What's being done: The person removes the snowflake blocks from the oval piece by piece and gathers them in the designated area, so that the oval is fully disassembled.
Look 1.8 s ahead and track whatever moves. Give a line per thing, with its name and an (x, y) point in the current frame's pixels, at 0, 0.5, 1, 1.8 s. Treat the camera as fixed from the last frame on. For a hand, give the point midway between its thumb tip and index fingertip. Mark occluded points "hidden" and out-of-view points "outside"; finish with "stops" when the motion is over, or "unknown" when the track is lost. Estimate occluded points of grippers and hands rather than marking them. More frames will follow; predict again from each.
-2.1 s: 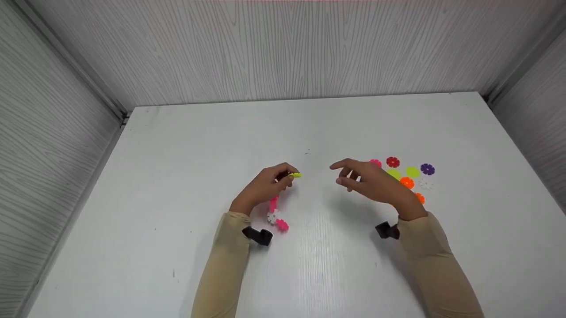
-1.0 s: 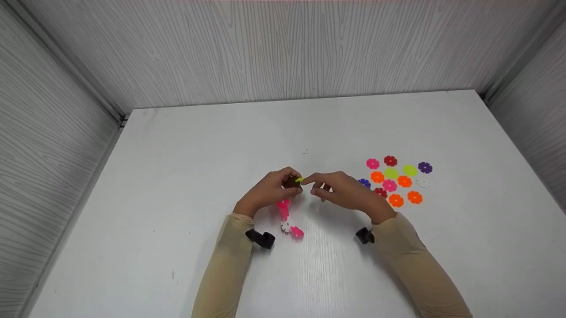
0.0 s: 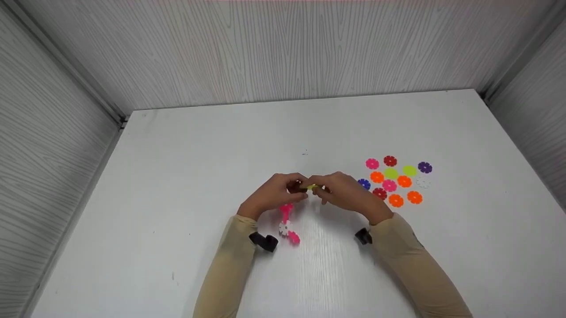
yellow snowflake block: (310, 186) (314, 183) (321, 176) hidden
pink snowflake block: (286, 217) (284, 211) (275, 207) hidden
left hand: (305, 188) (306, 183) (290, 174) unknown
right hand: (304, 187) (308, 182) (323, 170) unknown

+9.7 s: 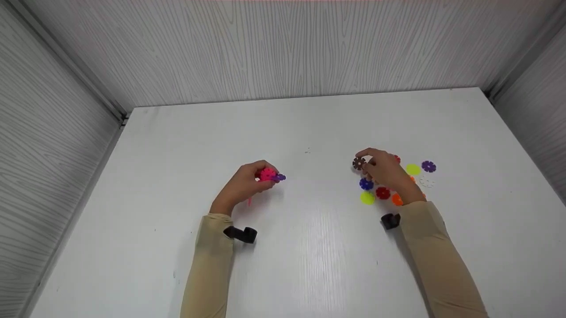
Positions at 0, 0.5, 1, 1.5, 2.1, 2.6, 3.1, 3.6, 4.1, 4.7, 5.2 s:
linked chain of snowflake blocks: (260, 179) (260, 177) (263, 177) (277, 181) (290, 188) (291, 201) (292, 192) (289, 188) (283, 186) (287, 191) (290, 189)
purple snowflake block: (279, 178) (280, 175) (283, 176) (296, 179) (308, 188) (310, 188) (316, 178) (314, 175) (309, 172) (315, 181) (318, 175)
pink snowflake block: (268, 175) (268, 175) (271, 175) (284, 178) (297, 185) (297, 187) (304, 178) (302, 176) (296, 174) (301, 181) (307, 176)
left hand: (272, 175) (272, 172) (275, 172) (289, 176) (302, 182) (305, 185) (304, 179) (304, 174) (298, 172) (304, 178) (307, 174)
right hand: (356, 158) (357, 161) (346, 156) (321, 168) (307, 183) (306, 187) (312, 176) (312, 171) (316, 170) (307, 178) (314, 174)

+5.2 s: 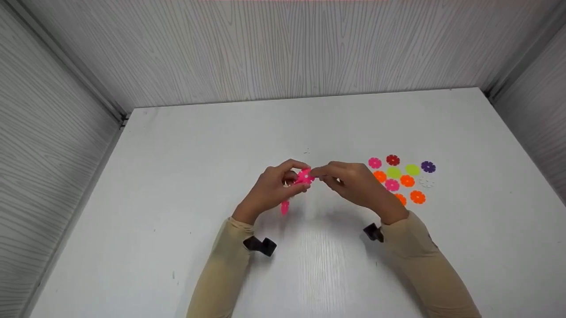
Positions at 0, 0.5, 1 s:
linked chain of snowflake blocks: (288, 190) (278, 184) (263, 179)
purple snowflake block: (317, 176) (343, 155) (393, 142)
pink snowflake block: (305, 177) (292, 167) (271, 160)
left hand: (305, 175) (289, 166) (271, 156)
right hand: (312, 175) (340, 153) (386, 135)

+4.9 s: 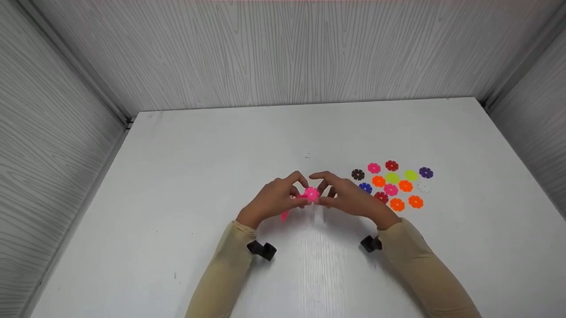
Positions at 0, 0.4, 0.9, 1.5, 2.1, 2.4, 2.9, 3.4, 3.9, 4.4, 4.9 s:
linked chain of snowflake blocks: (293, 201) (294, 199) (293, 194) (267, 181) (276, 179) (275, 178) (273, 180) (276, 181) (278, 183) (287, 187) (294, 192)
pink snowflake block: (311, 194) (314, 194) (316, 191) (350, 162) (349, 166) (347, 173) (344, 195) (344, 199) stops
pink snowflake block: (301, 196) (303, 194) (304, 193) (276, 172) (283, 179) (283, 178) (284, 179) (287, 180) (289, 183) (298, 189) (306, 194)
left hand: (305, 192) (306, 191) (304, 189) (276, 171) (284, 176) (282, 176) (281, 176) (286, 178) (289, 182) (295, 184) (300, 186)
right hand: (308, 187) (307, 191) (309, 191) (343, 160) (343, 164) (341, 172) (340, 192) (339, 198) (336, 189) (327, 183) (315, 192)

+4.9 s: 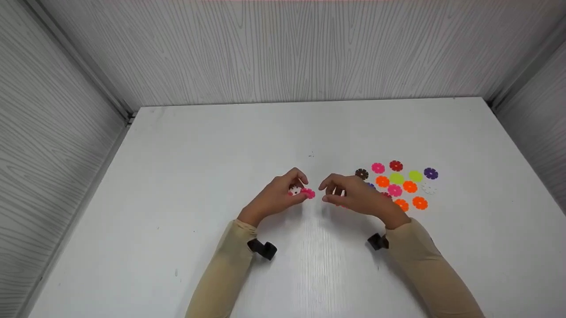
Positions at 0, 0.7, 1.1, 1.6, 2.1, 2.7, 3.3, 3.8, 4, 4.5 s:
linked chain of snowflake blocks: (296, 191) (301, 195) (304, 190) (303, 190) (293, 179) (265, 166) (276, 170) (280, 173) (281, 173) (283, 177)
pink snowflake block: (309, 193) (313, 197) (316, 190) (316, 190) (337, 173) (362, 153) (357, 157) (341, 173) (340, 177) (338, 183)
left hand: (303, 185) (310, 191) (308, 189) (308, 189) (294, 174) (271, 160) (281, 167) (285, 170) (285, 171) (287, 174)

